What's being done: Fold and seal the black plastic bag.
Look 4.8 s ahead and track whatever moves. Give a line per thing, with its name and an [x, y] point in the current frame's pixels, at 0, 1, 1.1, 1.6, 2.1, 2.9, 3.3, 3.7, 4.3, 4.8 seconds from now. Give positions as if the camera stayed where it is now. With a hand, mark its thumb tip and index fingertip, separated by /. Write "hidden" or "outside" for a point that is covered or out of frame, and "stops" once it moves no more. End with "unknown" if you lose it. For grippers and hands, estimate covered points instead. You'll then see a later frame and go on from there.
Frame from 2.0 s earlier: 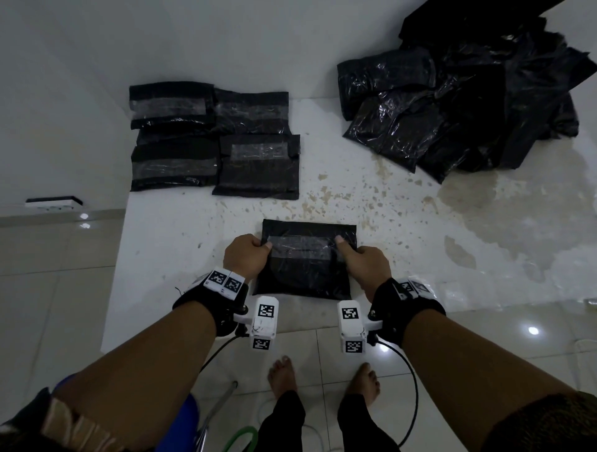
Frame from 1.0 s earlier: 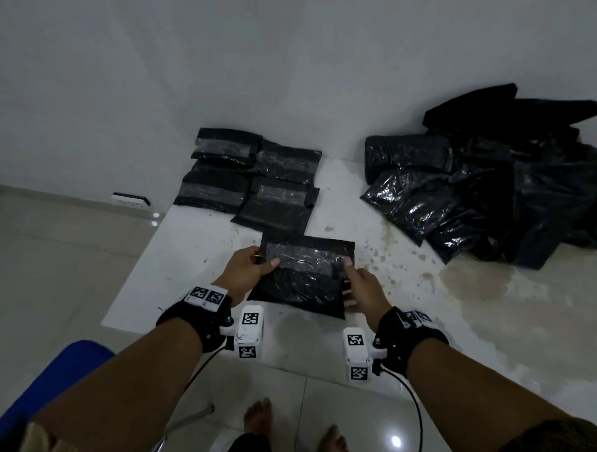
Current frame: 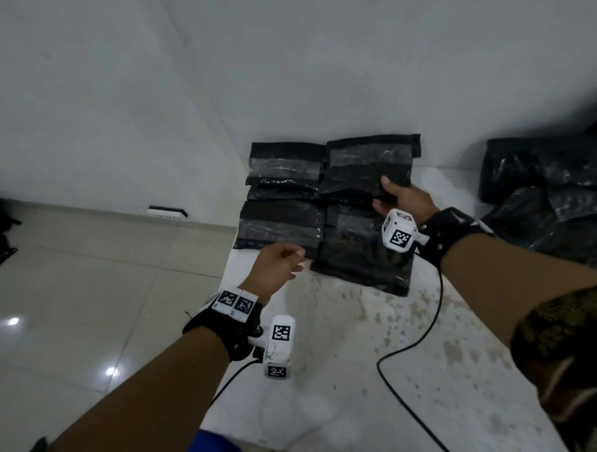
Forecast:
black plastic bag with flap: [539, 166] [539, 166] [539, 166] [558, 164] [558, 152] [562, 72] [475, 138] [459, 251] [491, 337] [468, 378]
left hand: [300, 250]/[302, 252] [381, 227]/[383, 229] [390, 230]/[392, 233] [365, 262]/[367, 263] [375, 256]/[379, 255] [397, 214]/[399, 215] [440, 134]/[413, 93] [488, 194]/[458, 201] [489, 304]/[483, 297] [429, 340]/[431, 341]
right hand: [380, 179]/[380, 190] [500, 211]/[508, 203] [513, 197]/[521, 179] [530, 172]/[537, 158] [568, 125]/[566, 123] outside outside [584, 129]/[559, 139] outside [596, 413]/[574, 365]

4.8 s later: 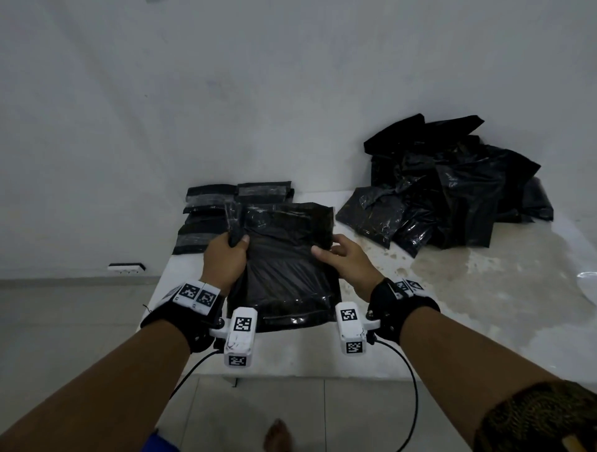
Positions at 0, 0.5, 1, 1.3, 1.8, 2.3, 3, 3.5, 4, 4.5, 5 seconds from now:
black plastic bag with flap: [285, 267] [284, 268] [284, 277] [282, 288] [275, 288] [272, 289] [269, 280] [270, 275] [271, 271] [270, 273] [272, 278]
left hand: [246, 233]/[251, 238] [253, 239]/[255, 239] [259, 246]/[263, 249] [255, 265]/[260, 262] [252, 276]/[248, 278] [253, 267]/[257, 271] [242, 250]/[247, 253] [244, 259]/[248, 252] [243, 251]/[249, 245] [249, 254]/[251, 247] [241, 265]/[243, 260]
right hand: [314, 248]/[319, 241] [326, 240]/[324, 251] [327, 255]/[326, 266] [324, 266]/[322, 275] [302, 275]/[304, 275] [305, 269]/[308, 271] [309, 257]/[314, 261] [310, 261]/[306, 252] [312, 255]/[316, 254] [311, 251]/[315, 257] [314, 267]/[316, 264]

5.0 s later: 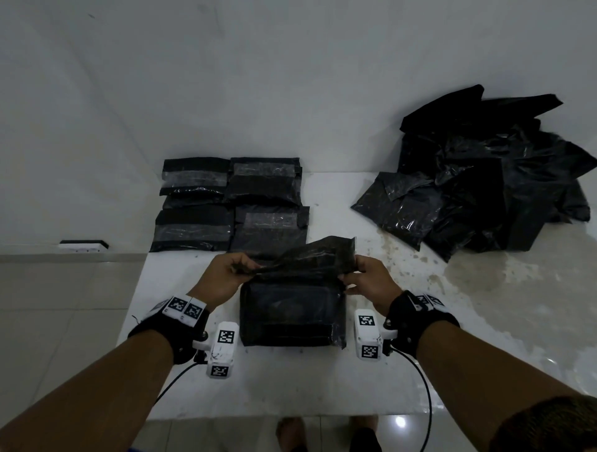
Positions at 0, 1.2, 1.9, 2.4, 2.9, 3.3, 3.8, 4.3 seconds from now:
black plastic bag with flap: [295, 298] [290, 306] [291, 307] stops
left hand: [250, 277]/[254, 273] [245, 279]/[242, 293] [251, 294]/[244, 286] [249, 299]/[244, 281] [248, 317]/[235, 293] [251, 319]/[240, 313] stops
right hand: [343, 281]/[343, 274] [328, 287]/[339, 291] [329, 290]/[341, 293] [328, 294]/[341, 295] [329, 309]/[337, 314] [328, 307]/[345, 317] [328, 313]/[344, 323] [329, 314]/[350, 322]

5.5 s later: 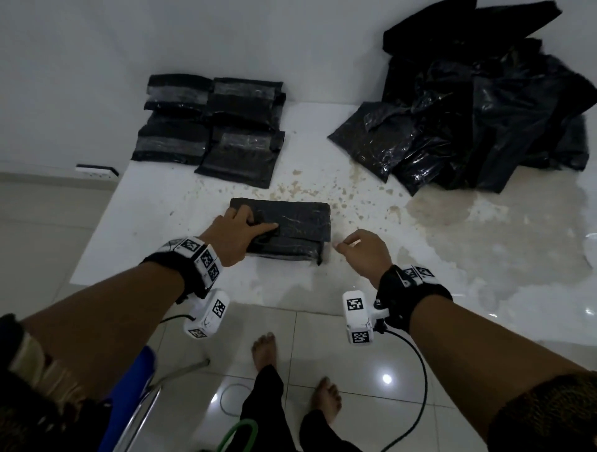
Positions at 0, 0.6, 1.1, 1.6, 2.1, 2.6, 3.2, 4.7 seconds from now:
black plastic bag with flap: [280, 229] [279, 230] [279, 230] [279, 229] [279, 229] [279, 230] [279, 230] [263, 230]
strip of clear tape: hidden hidden hidden hidden hidden hidden [354, 226] [264, 205]
left hand: [241, 240]/[273, 218] [246, 246]/[273, 221] [247, 246]/[272, 221] [246, 245]/[272, 219] [247, 246]/[272, 219] [247, 246]/[274, 219] [248, 243]/[275, 221] [260, 211]/[254, 202]
right hand: [334, 242]/[347, 250] [349, 298]/[371, 268] [354, 277]/[362, 257] [346, 315]/[362, 293] [358, 301]/[361, 300] [372, 271]/[376, 272] [353, 218]/[362, 219] [264, 189]/[273, 195]

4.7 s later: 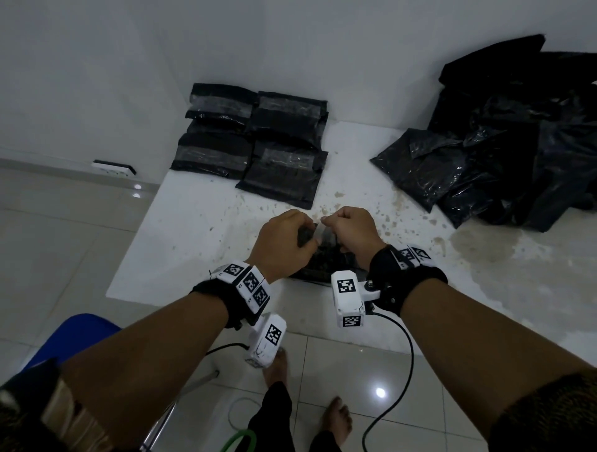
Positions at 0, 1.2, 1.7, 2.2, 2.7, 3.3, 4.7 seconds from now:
black plastic bag with flap: [317, 259] [327, 256] [327, 256] [328, 255] [325, 254] [322, 255] [331, 257]
strip of clear tape: [322, 234] [327, 222] [323, 227] stops
left hand: [320, 241]/[312, 231] [312, 217]/[310, 220] [301, 218]/[300, 218] [296, 215]/[292, 215] [295, 217]/[289, 216] [295, 221]/[287, 217] [328, 249]/[293, 212]
right hand: [322, 217]/[332, 224] [326, 224]/[341, 222] [342, 223]/[344, 227] [356, 221]/[348, 228] [341, 232]/[355, 242] [339, 221]/[347, 241] [355, 228]/[360, 209]

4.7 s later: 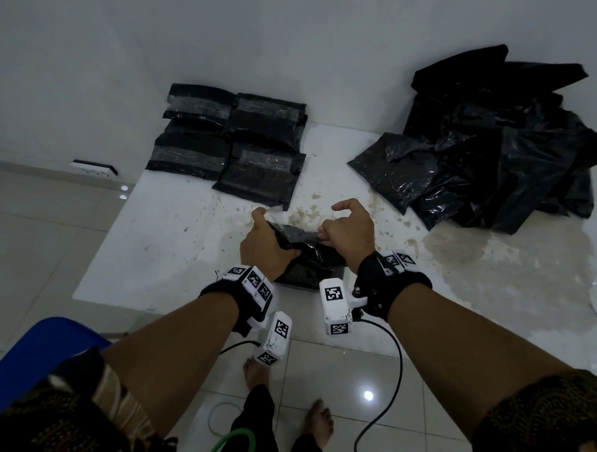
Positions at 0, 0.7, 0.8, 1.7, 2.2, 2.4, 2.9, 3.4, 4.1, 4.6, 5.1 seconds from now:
strip of clear tape: [293, 228] [292, 227] [291, 226] [296, 215] [343, 185] [352, 183] [380, 182] [399, 204] [310, 188] [294, 205] [299, 243]
left hand: [301, 250]/[266, 213] [301, 248]/[265, 212] [301, 248]/[265, 213] [299, 251]/[264, 216] [294, 256]/[285, 235] [287, 268]/[286, 249] [316, 293]/[328, 255] [325, 308]/[332, 267] [306, 197]/[315, 207] [265, 214]/[265, 209] [265, 224]/[263, 231]
right hand: [325, 228]/[330, 210] [321, 227]/[324, 208] [320, 227]/[325, 210] [329, 210]/[335, 197] [357, 187]/[363, 169] [375, 176]/[382, 157] [406, 177]/[413, 157] [419, 199]/[426, 182] [355, 148]/[361, 121] [345, 193]/[364, 181] [346, 254]/[344, 254]

